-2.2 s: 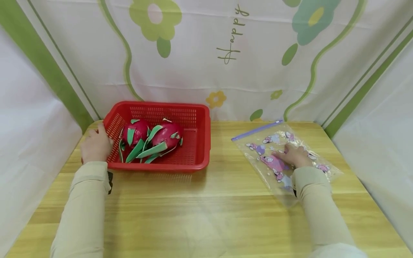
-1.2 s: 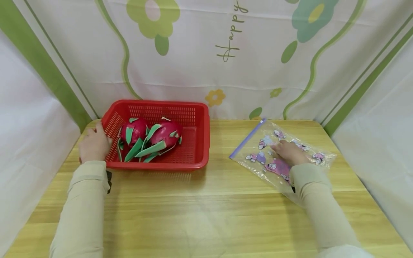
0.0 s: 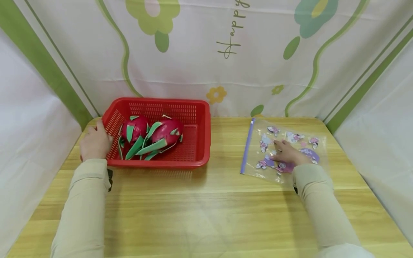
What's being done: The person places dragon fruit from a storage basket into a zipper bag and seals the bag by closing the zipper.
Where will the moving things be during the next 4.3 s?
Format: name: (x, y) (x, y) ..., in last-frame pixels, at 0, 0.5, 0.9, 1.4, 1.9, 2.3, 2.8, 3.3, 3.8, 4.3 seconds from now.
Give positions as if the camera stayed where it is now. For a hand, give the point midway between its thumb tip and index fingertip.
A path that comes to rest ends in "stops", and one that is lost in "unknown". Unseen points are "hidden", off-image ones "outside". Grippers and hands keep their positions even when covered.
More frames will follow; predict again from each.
right hand: (274, 150) (273, 145) (268, 148) (267, 148) (266, 148) (263, 147) (258, 146) (250, 145) (244, 149) (243, 151)

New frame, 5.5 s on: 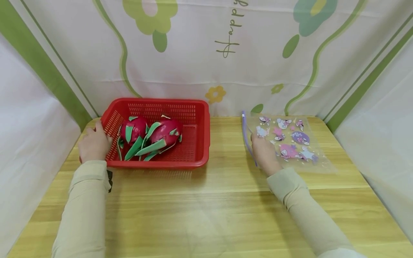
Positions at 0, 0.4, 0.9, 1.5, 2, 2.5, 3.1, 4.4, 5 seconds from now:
left hand: (100, 129) (100, 129) (100, 129) (100, 129) (100, 129) (100, 129) (100, 129) (108, 121) (152, 119)
right hand: (256, 143) (256, 144) (258, 136) (261, 132) (262, 135) (263, 132) stops

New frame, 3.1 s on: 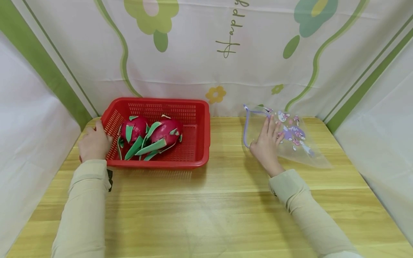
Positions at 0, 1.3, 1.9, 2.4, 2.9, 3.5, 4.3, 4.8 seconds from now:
pink dragon fruit with green leaves: (163, 135) (163, 135) (163, 135) (164, 134) (166, 133) (168, 133) (169, 132) (166, 126)
left hand: (100, 128) (109, 120) (152, 119) (160, 127) (163, 127) (167, 129) (166, 129) (164, 123)

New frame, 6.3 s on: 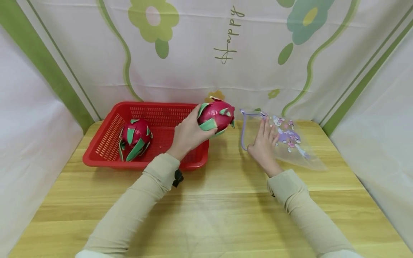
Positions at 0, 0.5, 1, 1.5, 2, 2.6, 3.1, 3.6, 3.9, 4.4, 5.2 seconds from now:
clear cartoon-printed zipper bag: (280, 140) (279, 140) (279, 139) (278, 139) (276, 138) (274, 138) (273, 140) (271, 140) stops
pink dragon fruit with green leaves: (215, 118) (226, 124) (233, 127) (235, 130) (236, 130) (236, 129) (237, 130) (236, 131) (237, 131) (238, 136) (240, 139)
left hand: (209, 116) (219, 120) (224, 122) (227, 125) (227, 126) (226, 125) (226, 127) (226, 129) (228, 129) (232, 133) (236, 136)

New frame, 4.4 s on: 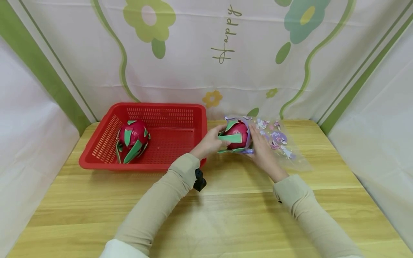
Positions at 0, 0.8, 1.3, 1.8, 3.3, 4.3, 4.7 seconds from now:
left hand: (230, 133) (234, 136) (227, 134) (227, 135) (229, 133) (227, 129) (223, 128)
right hand: (247, 140) (244, 141) (245, 139) (242, 134) (248, 135) (249, 134) (251, 133)

